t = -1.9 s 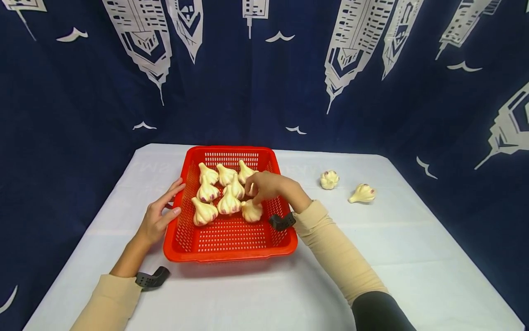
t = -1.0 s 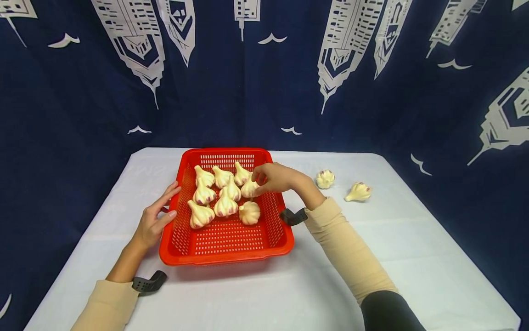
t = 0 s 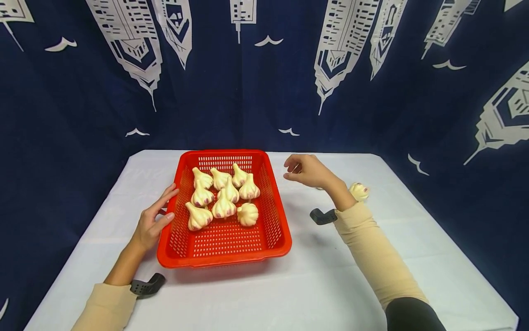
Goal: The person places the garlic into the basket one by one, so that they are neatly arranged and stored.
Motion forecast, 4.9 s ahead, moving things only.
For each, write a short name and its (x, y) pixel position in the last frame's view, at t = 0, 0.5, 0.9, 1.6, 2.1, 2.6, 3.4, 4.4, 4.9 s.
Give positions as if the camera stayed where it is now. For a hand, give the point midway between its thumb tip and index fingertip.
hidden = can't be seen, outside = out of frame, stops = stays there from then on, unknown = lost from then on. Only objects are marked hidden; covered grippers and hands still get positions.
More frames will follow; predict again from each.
white garlic bulb: (360, 191) (360, 191) (360, 191) (360, 191) (360, 191) (356, 192) (354, 193) (352, 178) (344, 173)
right hand: (291, 173) (312, 175) (325, 175) (346, 174) (357, 179) (358, 190) (362, 191) (357, 178) (348, 172)

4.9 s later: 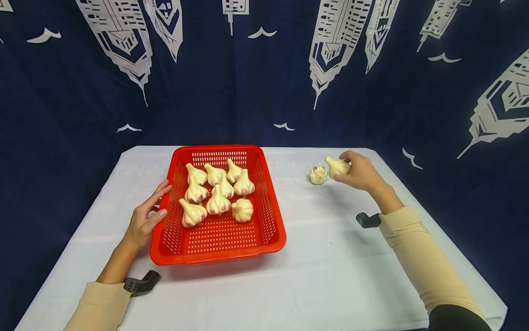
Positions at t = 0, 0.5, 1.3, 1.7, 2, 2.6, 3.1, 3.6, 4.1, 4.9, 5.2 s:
white garlic bulb: (339, 168) (332, 166) (324, 165) (314, 164) (305, 165) (290, 162) (276, 164) (260, 164) (244, 173) (209, 186) (200, 194)
right hand: (344, 168) (336, 166) (328, 166) (319, 166) (311, 168) (296, 166) (282, 167) (269, 168) (254, 175) (223, 190) (214, 198)

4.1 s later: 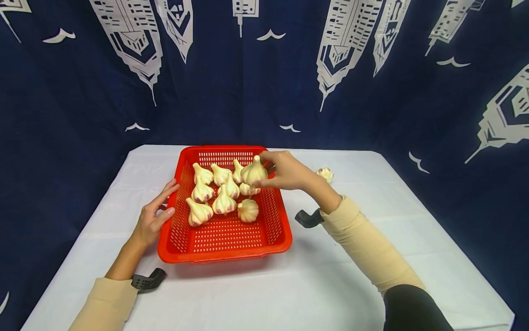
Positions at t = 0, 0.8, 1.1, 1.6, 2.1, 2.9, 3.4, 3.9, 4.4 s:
white garlic bulb: (255, 174) (221, 186) (212, 194) (209, 204) (226, 225) stops
right hand: (261, 176) (231, 190) (222, 198) (219, 208) (215, 212) (216, 208) (217, 202) (230, 189) (252, 172)

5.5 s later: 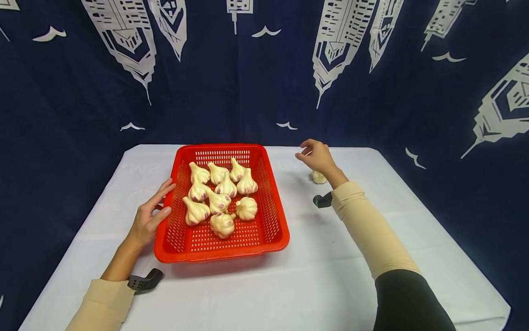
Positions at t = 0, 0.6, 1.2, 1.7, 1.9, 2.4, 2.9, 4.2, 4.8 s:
white garlic bulb: (319, 177) (319, 177) (320, 173) (318, 173) (316, 172) (309, 162) (303, 158) (267, 163) (244, 198)
right hand: (305, 151) (335, 159) (329, 165) (327, 165) (325, 163) (317, 156) (309, 158) (273, 165) (249, 200)

